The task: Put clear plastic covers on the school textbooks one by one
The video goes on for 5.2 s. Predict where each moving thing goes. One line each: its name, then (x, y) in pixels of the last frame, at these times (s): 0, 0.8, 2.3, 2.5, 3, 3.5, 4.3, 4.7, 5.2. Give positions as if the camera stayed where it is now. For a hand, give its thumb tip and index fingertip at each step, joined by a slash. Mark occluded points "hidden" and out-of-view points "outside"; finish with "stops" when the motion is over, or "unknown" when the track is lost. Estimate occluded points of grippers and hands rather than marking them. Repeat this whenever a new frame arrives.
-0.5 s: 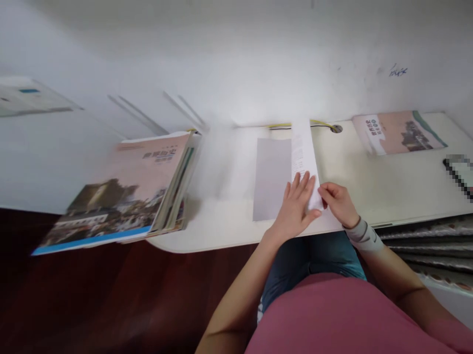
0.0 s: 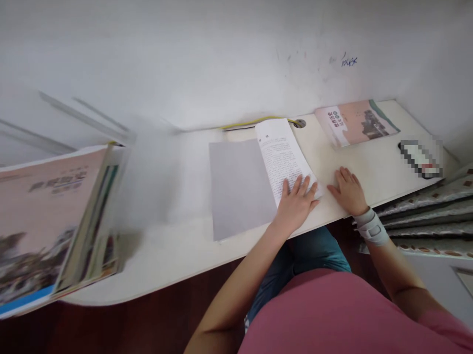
white and green calligraphy textbook: (265, 181) (271, 181) (274, 180) (277, 179) (277, 179) (274, 181) (274, 179) (276, 180) (279, 183)
clear plastic book cover: (268, 181) (274, 181) (277, 180) (277, 179) (279, 178) (277, 178) (276, 179) (277, 181) (279, 183)
left hand: (318, 201)/(316, 184) (334, 206)/(329, 186) (342, 213)/(334, 189) (345, 217)/(333, 192) (314, 157)/(311, 148) (308, 148)/(310, 138) (318, 202)/(309, 176) (321, 202)/(314, 176) (325, 203)/(320, 177)
right hand: (331, 183)/(335, 170) (340, 177)/(335, 179) (340, 179)/(333, 178) (339, 179)/(333, 175) (332, 183)/(332, 176) (330, 184)/(330, 177) (337, 182)/(339, 170) stops

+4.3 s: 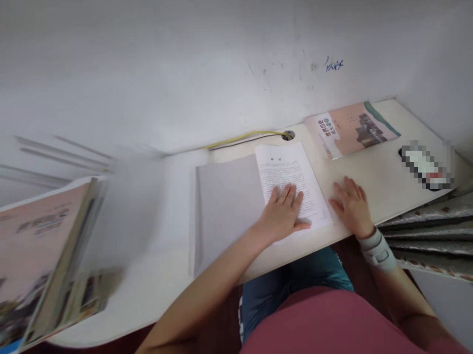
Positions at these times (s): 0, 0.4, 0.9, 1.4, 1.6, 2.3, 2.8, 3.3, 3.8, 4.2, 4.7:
white and green calligraphy textbook: (261, 202) (263, 202) (266, 204) (269, 204) (269, 204) (273, 200) (276, 198) (273, 198) (267, 204) stops
clear plastic book cover: (262, 202) (265, 202) (266, 205) (269, 204) (269, 204) (273, 204) (263, 211) stops
left hand: (310, 225)/(301, 194) (313, 224)/(306, 193) (318, 225)/(313, 194) (320, 221)/(315, 190) (317, 212)/(308, 183) unknown
right hand: (331, 200)/(333, 185) (336, 199)/(338, 183) (336, 201)/(336, 184) (336, 200)/(338, 183) (339, 182)/(342, 165) (336, 165)/(338, 166) (340, 164)/(342, 153) (305, 223)/(311, 194) (301, 223)/(307, 193) (297, 224)/(304, 194) (283, 230)/(288, 199)

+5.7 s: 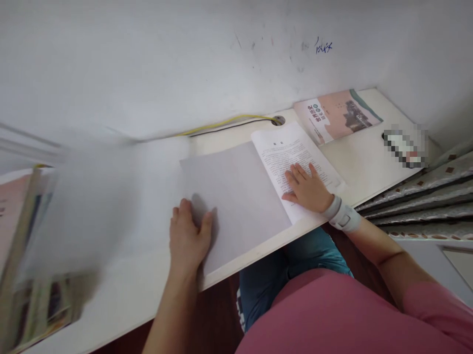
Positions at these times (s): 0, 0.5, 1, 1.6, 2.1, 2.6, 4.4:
white and green calligraphy textbook: (267, 185) (268, 184) (270, 184) (271, 180) (275, 181) (291, 176) (310, 169)
left hand: (211, 214)/(188, 201) (214, 214)/(191, 199) (215, 213)/(191, 200) (206, 214)/(189, 200) (202, 206)/(182, 194) (248, 147)/(253, 146) (318, 181)/(311, 196)
right hand: (283, 199)/(287, 175) (282, 194)/(290, 169) (283, 201)/(291, 176) (282, 197)/(290, 172) (278, 211)/(279, 191) (304, 167)/(290, 159) (310, 171)/(298, 153)

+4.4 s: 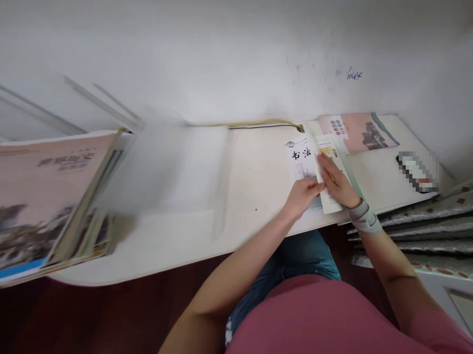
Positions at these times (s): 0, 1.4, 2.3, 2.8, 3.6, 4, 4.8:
white and green calligraphy textbook: (323, 171) (308, 176) (297, 170) (310, 179) stops
left hand: (329, 182)/(319, 195) (250, 192)/(238, 178) (260, 198)/(250, 183) (262, 205)/(255, 188) (258, 161)/(253, 151) (255, 160)/(249, 149) (251, 155)/(253, 158)
right hand: (323, 173)/(315, 156) (271, 203)/(268, 187) (266, 193)/(260, 177) (321, 192)/(324, 173) (261, 180)/(266, 160) (259, 186)/(263, 166) (261, 169)/(259, 157)

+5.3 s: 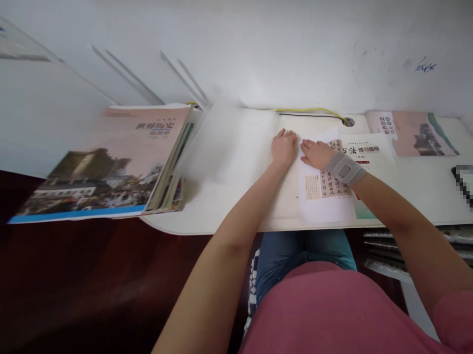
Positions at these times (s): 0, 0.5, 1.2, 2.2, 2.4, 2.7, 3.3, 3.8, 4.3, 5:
white and green calligraphy textbook: (347, 178) (347, 178) (345, 178) (342, 177) (344, 177) (346, 174) (344, 177) (341, 177) (337, 177) (335, 179)
left hand: (294, 137)/(298, 138) (318, 197)/(313, 177) (316, 209)/(310, 190) (313, 210)/(308, 190) (315, 205)/(311, 183) (319, 205)/(316, 177) (309, 204)/(308, 177) (319, 200)/(311, 174) (318, 203)/(310, 177) (318, 210)/(314, 184)
right hand: (302, 157)/(300, 145) (317, 145)/(312, 136) (308, 152)/(299, 147) (317, 140)/(313, 132) (342, 156)/(341, 140) (337, 194)/(337, 163) (334, 206)/(327, 176) (342, 193)/(339, 165) (333, 196)/(328, 171) (341, 183)/(338, 169)

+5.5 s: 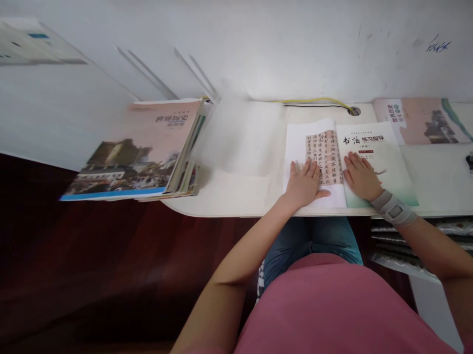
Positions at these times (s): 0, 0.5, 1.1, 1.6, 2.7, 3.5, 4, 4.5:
white and green calligraphy textbook: (341, 164) (339, 166) (339, 167) (339, 166) (348, 156) (340, 176) (340, 173) (335, 168)
clear plastic book cover: (337, 164) (337, 164) (335, 167) (336, 166) (345, 156) (340, 177) (339, 173) (335, 169)
left hand: (328, 189)/(319, 168) (324, 190)/(316, 167) (259, 191)/(261, 174) (260, 187)/(257, 176) (372, 181)/(389, 157) (316, 152)/(309, 147) (308, 131)/(305, 134) (316, 139)/(313, 125)
right hand: (345, 171)/(343, 157) (345, 171)/(343, 158) (324, 196)/(319, 170) (328, 171)/(328, 151) (355, 203)/(355, 179) (387, 150)/(388, 142) (383, 145)/(377, 137) (366, 135)/(360, 127)

